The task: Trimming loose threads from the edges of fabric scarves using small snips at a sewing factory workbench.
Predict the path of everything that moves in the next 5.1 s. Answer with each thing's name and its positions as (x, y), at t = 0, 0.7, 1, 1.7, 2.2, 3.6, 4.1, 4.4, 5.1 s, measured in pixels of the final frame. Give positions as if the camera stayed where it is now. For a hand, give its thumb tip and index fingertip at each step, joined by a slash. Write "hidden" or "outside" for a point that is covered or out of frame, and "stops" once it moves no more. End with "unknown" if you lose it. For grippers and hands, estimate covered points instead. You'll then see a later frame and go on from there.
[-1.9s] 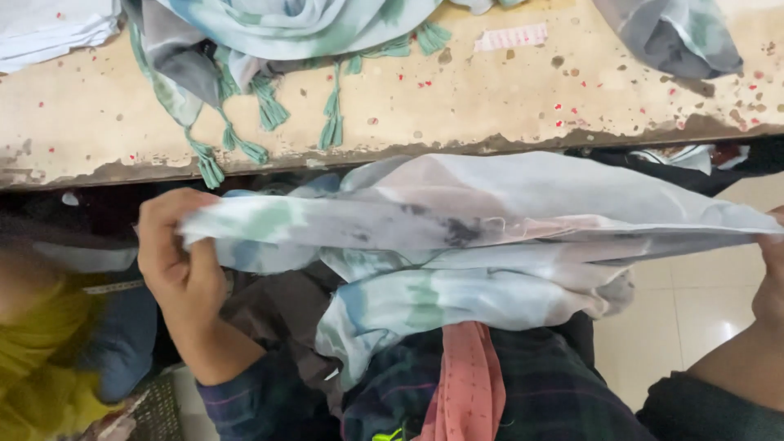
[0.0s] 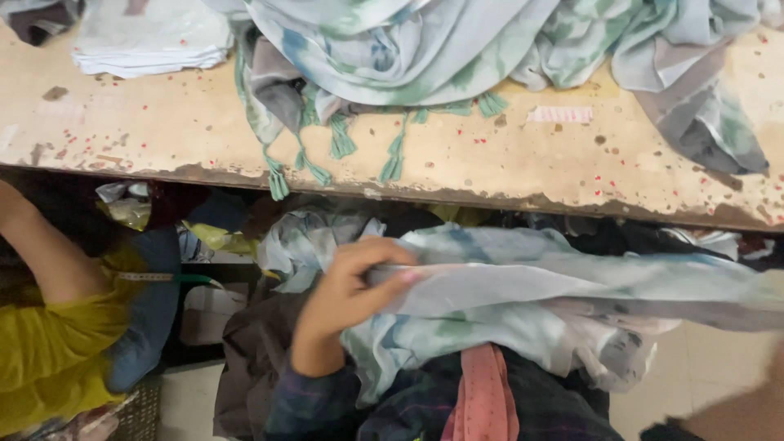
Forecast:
sheer blue-green and grey printed scarf: (514, 296) (500, 291) (507, 271) stops
green thread snips: hidden (606, 281) (557, 292) (567, 244) (555, 278) (563, 285) (595, 273) (565, 290) (555, 289)
left hand: (415, 275)/(421, 274) (453, 271)/(450, 271) (490, 280)/(490, 271) (515, 292)/(525, 255) (516, 303)/(528, 243) (475, 263)/(458, 268) (466, 259)/(457, 266) (468, 263)/(458, 268) (472, 268)/(462, 273)

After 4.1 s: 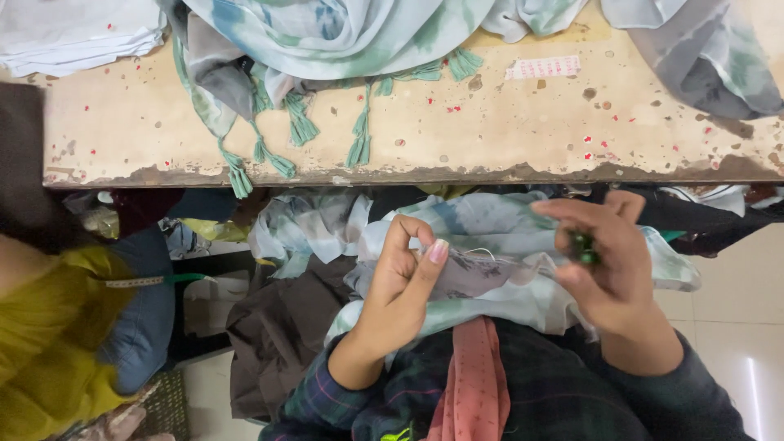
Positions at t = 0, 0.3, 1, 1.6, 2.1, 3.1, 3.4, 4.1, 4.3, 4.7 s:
sheer blue-green and grey printed scarf: (490, 260) (494, 260) (488, 260) (491, 265) (473, 264) (488, 263) (490, 256) (488, 257) (482, 261) (460, 272)
green thread snips: (583, 249) (552, 269) (541, 268) (531, 258) (524, 252) (568, 240) (548, 272) (549, 270) (551, 256) (609, 266)
left hand: (441, 246)/(433, 254) (442, 252)/(433, 257) (446, 258)/(436, 263) (420, 251)/(412, 256) (360, 241)/(347, 246) (458, 253)/(426, 272) (464, 264)/(432, 282) (464, 268)/(432, 286) (450, 260)/(424, 280) (298, 243)/(283, 266)
right hand: (553, 260)/(542, 216) (530, 281)/(525, 262) (569, 275)/(533, 260) (752, 179)/(745, 208) (499, 254)/(485, 248) (532, 253)/(529, 207) (515, 272)/(507, 264) (542, 268)/(515, 263) (513, 284)/(513, 225) (577, 275)/(571, 260)

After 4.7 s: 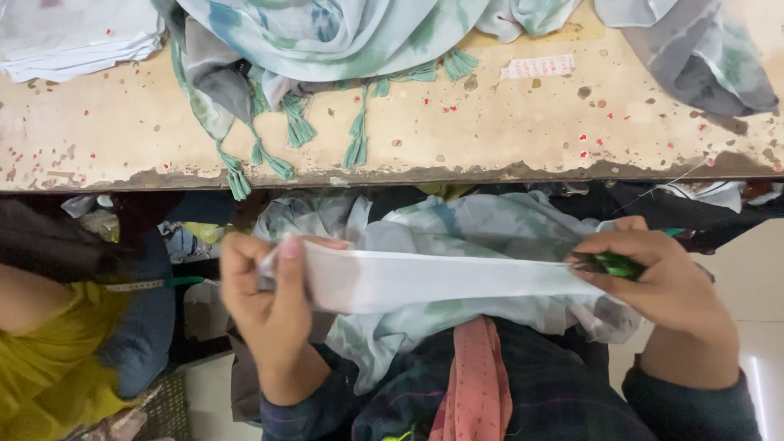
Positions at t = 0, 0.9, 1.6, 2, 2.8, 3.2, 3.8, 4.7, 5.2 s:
sheer blue-green and grey printed scarf: (459, 272) (458, 278) (486, 258) (491, 254) (497, 255) (496, 254) (496, 255) (470, 268) (486, 258)
green thread snips: (609, 265) (748, 263) (654, 254) (591, 299) (624, 257) (583, 265) (588, 264) (575, 266) (628, 252)
left hand: (296, 245)/(281, 269) (80, 271)/(82, 301) (551, 291)/(540, 270) (537, 303)/(514, 285) (520, 312)/(565, 249) (519, 311)/(565, 238) (515, 309)/(561, 235) (405, 209)/(346, 158) (531, 290)/(500, 279)
right hand: (577, 274)/(571, 259) (695, 254)/(693, 255) (610, 256)/(605, 249) (540, 296)/(540, 261) (586, 266)/(581, 236) (575, 267)/(572, 261) (581, 263)/(574, 264) (541, 274)/(538, 264) (589, 247)/(589, 242)

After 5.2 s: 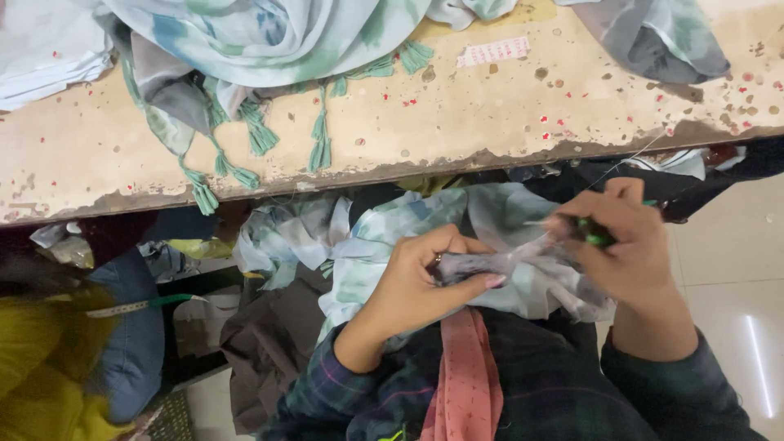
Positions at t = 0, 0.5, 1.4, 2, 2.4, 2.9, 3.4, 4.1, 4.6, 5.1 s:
green thread snips: (592, 232) (563, 260) (554, 257) (563, 253) (569, 241) (538, 260) (541, 261) (575, 247) (553, 257) (545, 254)
left hand: (496, 280)/(465, 272) (492, 282)/(451, 271) (477, 284)/(443, 266) (494, 283)/(496, 240) (500, 301)/(526, 264) (500, 298)/(516, 231) (501, 303)/(518, 232) (515, 283)/(520, 219) (505, 281)/(523, 221) (492, 270)/(510, 220)
right hand: (555, 230)/(554, 225) (513, 260)/(517, 223) (504, 275)/(510, 250) (533, 266)/(526, 262) (544, 233)/(529, 244) (528, 263)/(521, 262) (524, 258)/(511, 261) (524, 259)/(519, 258) (546, 259)/(528, 257) (521, 267)/(510, 248)

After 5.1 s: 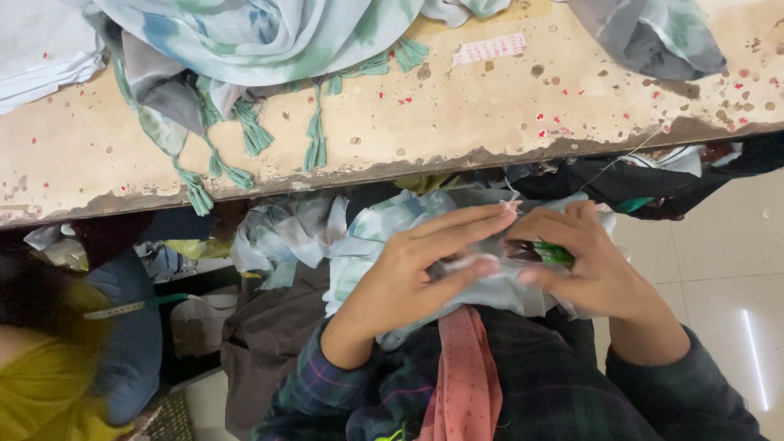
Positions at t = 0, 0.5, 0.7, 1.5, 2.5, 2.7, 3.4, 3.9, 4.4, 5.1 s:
sheer blue-green and grey printed scarf: (456, 251) (432, 263) (427, 271) (460, 263) (442, 256) stops
green thread snips: (543, 252) (615, 228) (664, 224) (713, 221) (536, 274) (525, 283) (521, 285) (514, 285) (514, 283) (548, 261)
left hand: (490, 269)/(508, 219) (194, 267)/(160, 254) (189, 267)/(171, 247) (486, 275)/(497, 245) (488, 303)/(496, 288) (489, 307)/(495, 291) (488, 307)/(493, 289) stops
right hand: (520, 266)/(508, 247) (591, 227)/(594, 213) (631, 224)/(618, 228) (674, 226)/(659, 227) (540, 281)/(521, 262) (529, 286)/(515, 275) (525, 283)/(521, 275) (515, 284)/(530, 266) (510, 282)/(537, 269) (525, 299)/(513, 255)

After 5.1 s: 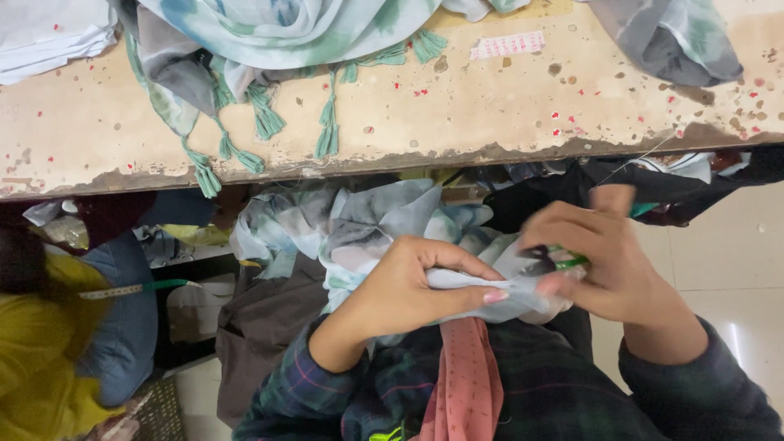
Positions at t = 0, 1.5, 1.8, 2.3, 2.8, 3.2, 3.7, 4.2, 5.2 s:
sheer blue-green and grey printed scarf: (447, 251) (473, 255) (427, 248) (443, 241) (450, 239) stops
green thread snips: (557, 260) hidden (483, 294) (528, 261) (559, 227) (551, 263) (571, 228) (548, 269) (522, 293)
left hand: (497, 296)/(501, 285) (309, 241)/(313, 234) (325, 240)/(324, 239) (464, 281)/(446, 258) (483, 284)/(435, 276) (473, 267)/(432, 265) (487, 285)/(508, 264) (475, 275)/(481, 208) (470, 267)/(476, 221)
right hand: (533, 297)/(522, 253) (743, 227)/(737, 209) (468, 290)/(469, 278) (495, 262)/(492, 262) (546, 225)/(519, 213) (503, 273)/(509, 266) (533, 220)/(529, 227) (497, 269)/(498, 263) (496, 287)/(509, 270)

